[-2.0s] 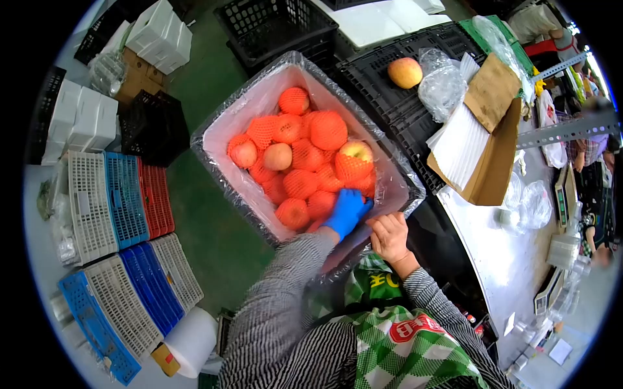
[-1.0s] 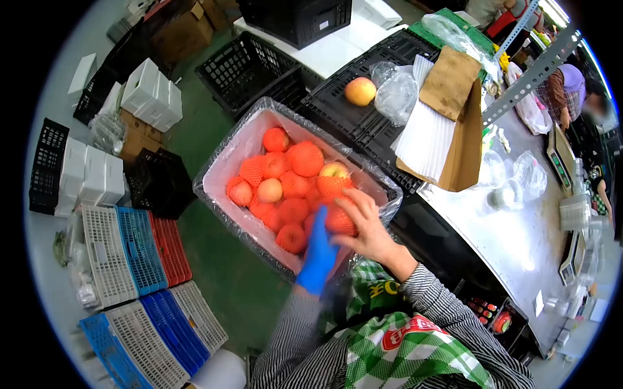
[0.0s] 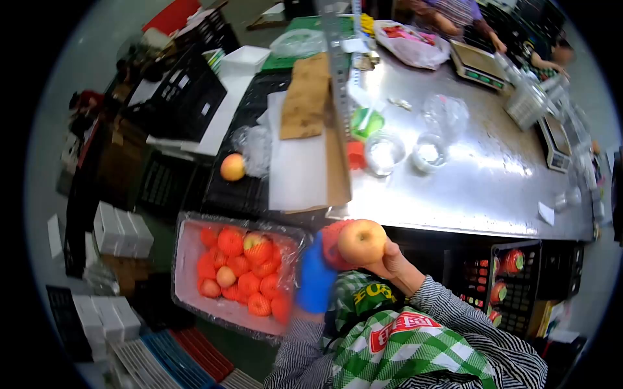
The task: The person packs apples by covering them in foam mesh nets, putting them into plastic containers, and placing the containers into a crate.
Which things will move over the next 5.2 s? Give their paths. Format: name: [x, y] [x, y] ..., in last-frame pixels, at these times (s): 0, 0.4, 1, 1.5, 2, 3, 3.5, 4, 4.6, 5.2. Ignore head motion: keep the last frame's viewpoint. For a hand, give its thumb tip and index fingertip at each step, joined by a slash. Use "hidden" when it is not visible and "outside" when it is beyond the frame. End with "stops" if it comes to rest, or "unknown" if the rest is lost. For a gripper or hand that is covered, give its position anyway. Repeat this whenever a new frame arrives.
yellow-red apple: [361, 242] [420, 217] [443, 231] [436, 264] [437, 253] [440, 191] [444, 159] [434, 152] [418, 200] [417, 196]
red foam mesh net: [336, 245] [422, 251] [459, 215] [458, 247] [426, 267] [440, 191] [444, 157] [434, 153] [418, 199] [417, 196]
clear plastic container: [384, 153] [384, 153] [384, 153] [384, 153] [384, 153] [384, 153] [384, 151] [400, 146] [406, 207] [412, 203]
left hand: [318, 234]/[332, 228] [425, 237]/[410, 197] [452, 251]/[438, 209] [427, 234]/[429, 247] [417, 244]/[425, 244] [435, 186]/[425, 183] [372, 156]/[364, 157] [395, 163]/[390, 165] [395, 189]/[407, 187] [392, 193]/[409, 191]
right hand: [386, 246]/[353, 226] [429, 208]/[399, 217] [434, 256]/[449, 211] [429, 287]/[446, 240] [463, 245]/[438, 240] [446, 195]/[449, 182] [455, 158]/[443, 151] [444, 155]/[440, 143] [429, 198]/[418, 189] [427, 189]/[434, 173]

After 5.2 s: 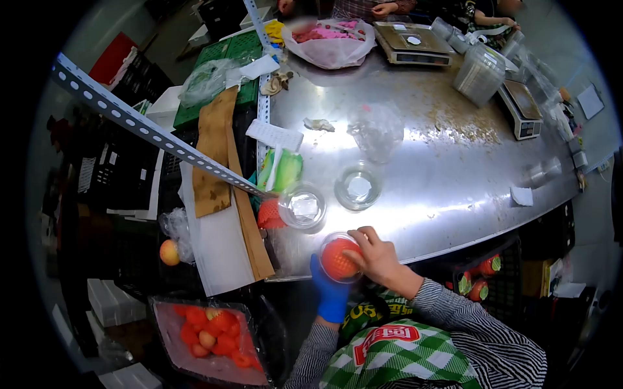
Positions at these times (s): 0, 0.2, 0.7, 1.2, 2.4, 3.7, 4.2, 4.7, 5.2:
yellow-red apple: [340, 259] [327, 265] [321, 265] [347, 262] [366, 279] [479, 274] stops
red foam mesh net: [340, 259] [327, 265] [321, 265] [347, 262] [366, 279] [479, 274] stops
clear plastic container: [341, 259] [327, 265] [319, 269] [346, 274] [371, 284] [477, 275] stops
clear dome lid with green label: [358, 186] [358, 186] [357, 187] [352, 276] [389, 294] [484, 274] stops
clear plastic container: [302, 206] [302, 206] [302, 206] [302, 206] [302, 206] [302, 206] [302, 206] [309, 207] [351, 233]
left hand: [314, 256]/[337, 243] [295, 264]/[314, 249] [290, 277]/[301, 262] [314, 288]/[339, 275] [427, 310]/[431, 298] [372, 297]/[364, 289] [319, 328]/[314, 321] [265, 335]/[264, 329] [220, 361]/[223, 361]
right hand: [348, 253]/[354, 230] [363, 211]/[363, 201] [372, 196]/[370, 194] [362, 280]/[360, 264] [457, 321]/[447, 300] [393, 205]/[388, 195] [363, 204]/[366, 190] [320, 227]/[317, 224] [333, 258]/[334, 256]

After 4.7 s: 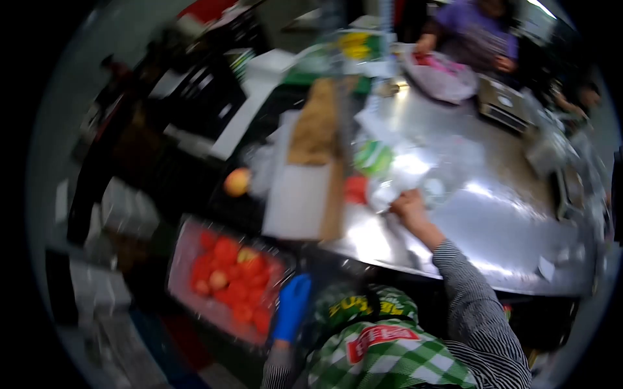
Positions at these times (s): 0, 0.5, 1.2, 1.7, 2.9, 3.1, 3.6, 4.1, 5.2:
yellow-red apple: [242, 313] [242, 313] [242, 313] [240, 307] [324, 286] [344, 293] [374, 299] [385, 303] [430, 249]
red foam mesh net: [242, 313] [242, 313] [242, 313] [240, 307] [314, 294] [326, 291] [380, 317] [409, 300] [430, 249]
clear plastic container: [386, 195] [409, 231] stops
left hand: [308, 283]/[308, 278] [226, 300]/[228, 301] [242, 291]/[242, 287] [245, 310]/[240, 298] [301, 277]/[309, 273] [321, 273]/[331, 269] [370, 312]/[372, 282] [387, 294]/[397, 282] [420, 251]/[413, 236]
right hand: [394, 212]/[393, 208] [399, 238]/[401, 236] [400, 255]/[413, 243] [405, 269]/[415, 258] [339, 285]/[329, 269] [368, 288]/[343, 273] [396, 289]/[376, 283] [371, 322]/[398, 286] [431, 252]/[437, 239]

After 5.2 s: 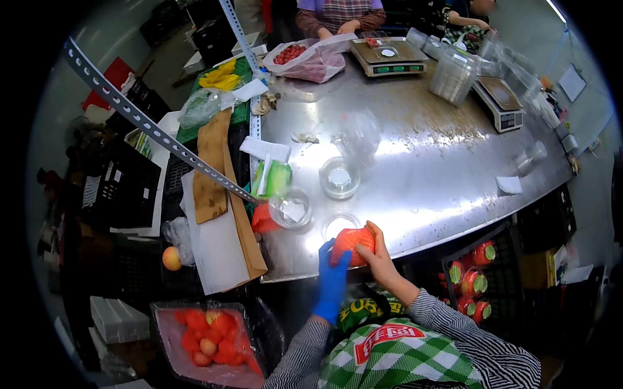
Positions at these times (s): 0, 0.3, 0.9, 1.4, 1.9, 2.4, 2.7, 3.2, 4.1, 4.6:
yellow-red apple: [352, 246] [344, 227] [336, 246] [319, 261] [301, 275] [320, 295] [348, 307] [428, 308] hidden hidden
red foam mesh net: [352, 246] [344, 227] [336, 246] [319, 261] [301, 275] [320, 295] [348, 307] [428, 308] hidden hidden
clear plastic container: [341, 228] [341, 228] [337, 249] [319, 264] [302, 277] [320, 294] [343, 306] [417, 306] hidden hidden
clear dome lid with green label: [340, 177] [340, 177] [340, 177] [340, 177] [335, 238] [326, 285] [351, 301] [418, 304] hidden hidden
left hand: [346, 252]/[334, 240] [319, 241]/[318, 237] [315, 244]/[334, 233] [292, 262]/[307, 248] [280, 276]/[291, 261] [294, 286]/[312, 273] [328, 296]/[345, 286] [414, 302]/[419, 287] [374, 260]/[379, 260] [323, 287]/[326, 283]
right hand: [357, 248]/[362, 230] [345, 233]/[350, 215] [340, 242]/[338, 230] [349, 194]/[347, 194] [342, 213]/[331, 215] [326, 278]/[327, 263] [338, 319]/[367, 287] [434, 313]/[441, 286] [497, 239]/[507, 234] [331, 182]/[328, 166]

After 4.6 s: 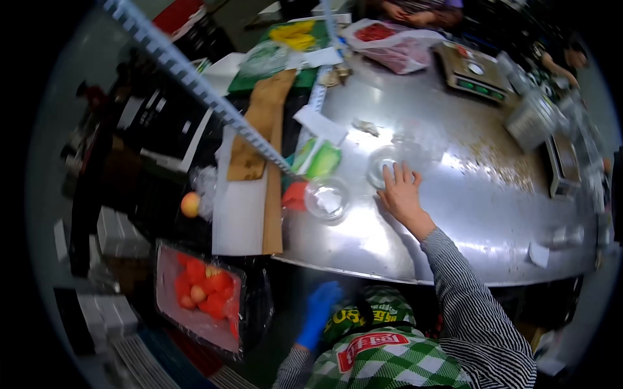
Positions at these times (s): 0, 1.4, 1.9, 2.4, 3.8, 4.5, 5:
yellow-red apple: hidden [210, 308] [202, 310] [196, 307] [206, 309] stops
red foam mesh net: hidden [209, 308] [202, 310] [197, 308] [206, 310] stops
yellow-red apple: hidden [227, 308] [227, 308] [227, 308] [216, 309] [206, 299] [211, 306]
red foam mesh net: hidden [227, 308] [227, 308] [227, 308] [216, 310] [203, 300] [204, 311]
left hand: [333, 288]/[338, 283] [220, 296]/[206, 297] [195, 308]/[201, 304] [188, 308]/[194, 306] [208, 310]/[216, 303] [211, 308]/[214, 300] [207, 304]/[212, 298]
right hand: [380, 189]/[382, 171] [275, 282]/[271, 279] [219, 297]/[214, 294] [228, 311]/[225, 308] [218, 311]/[209, 300] [205, 315]/[198, 283] [213, 303]/[212, 295]

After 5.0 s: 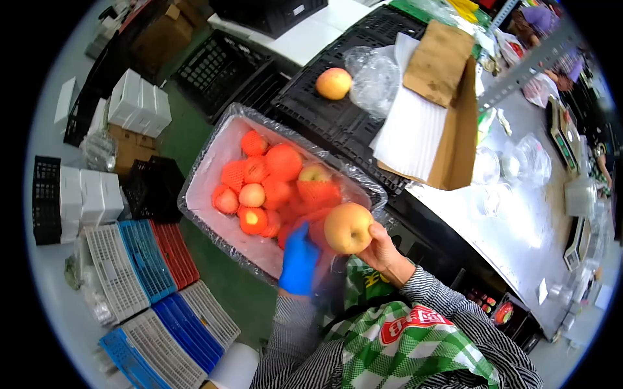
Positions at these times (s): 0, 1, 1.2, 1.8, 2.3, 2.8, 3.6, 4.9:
yellow-red apple: [253, 220] [253, 220] [253, 220] [253, 220] [253, 220] [253, 220] [253, 221] [466, 237]
red foam mesh net: [253, 221] [253, 221] [253, 221] [253, 221] [253, 221] [253, 221] [253, 221] [449, 233]
yellow-red apple: [349, 229] [493, 258] [479, 252] [366, 249] [291, 234] [280, 229] [280, 222] [280, 222]
red foam mesh net: [320, 231] [485, 284] [474, 280] [380, 278] [313, 257] [299, 258] [320, 220] [378, 234]
left hand: [307, 221]/[317, 214] [501, 262]/[501, 239] [485, 260]/[485, 233] [369, 260]/[352, 232] [274, 239]/[278, 228] [270, 231]/[274, 228] [265, 211]/[239, 208] [441, 224]/[437, 206]
right hand: [371, 226]/[345, 211] [510, 250]/[491, 242] [499, 244]/[479, 238] [381, 227]/[358, 235] [310, 238]/[307, 234] [312, 258]/[307, 250] [332, 215]/[332, 209] [493, 245]/[464, 216]

